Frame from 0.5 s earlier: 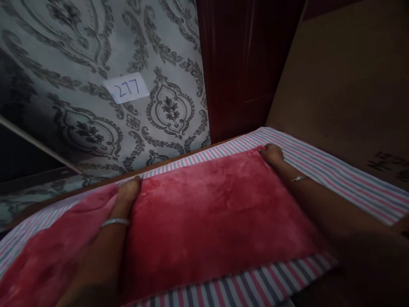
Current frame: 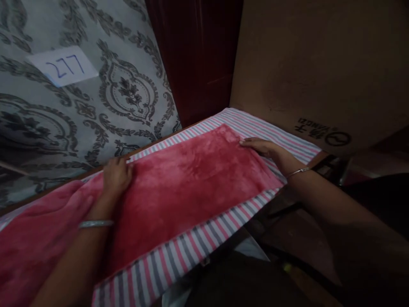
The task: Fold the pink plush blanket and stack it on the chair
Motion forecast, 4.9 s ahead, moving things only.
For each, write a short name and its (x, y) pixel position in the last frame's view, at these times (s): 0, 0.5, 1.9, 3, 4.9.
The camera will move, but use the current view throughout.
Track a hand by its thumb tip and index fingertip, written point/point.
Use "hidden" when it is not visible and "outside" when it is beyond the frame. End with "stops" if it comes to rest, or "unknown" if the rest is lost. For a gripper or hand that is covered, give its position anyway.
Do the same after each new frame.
pink plush blanket: (153, 205) (136, 199) (178, 167) (172, 172) (125, 222)
right hand: (238, 144)/(238, 146) (255, 151)/(253, 157) (263, 155)/(257, 148) (284, 162)/(280, 154) (281, 166)/(281, 157)

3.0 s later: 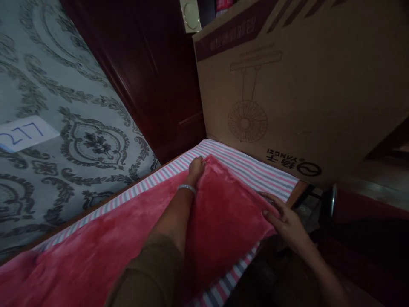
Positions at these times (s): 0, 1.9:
pink plush blanket: (137, 232) outside
left hand: (204, 161)/(205, 162) (101, 226)/(110, 216)

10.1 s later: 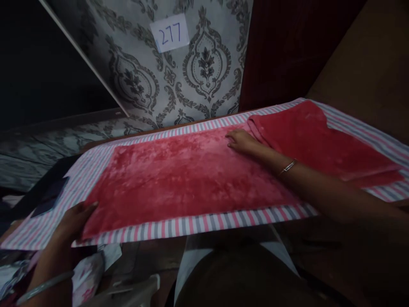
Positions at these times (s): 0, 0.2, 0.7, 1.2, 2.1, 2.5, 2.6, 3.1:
left hand: (96, 202)/(92, 210) (90, 196)/(85, 203) (180, 140)/(182, 137) (188, 129)/(188, 132) (184, 134)/(184, 137) (182, 134)/(183, 133) (182, 137)/(184, 132) (226, 204)/(228, 192)
right hand: (227, 145)/(224, 138) (226, 140)/(223, 137) (227, 131)/(225, 129) (230, 121)/(228, 125) (225, 128)/(223, 126) (229, 130)/(225, 131) (232, 137)/(227, 136) (252, 199)/(245, 188)

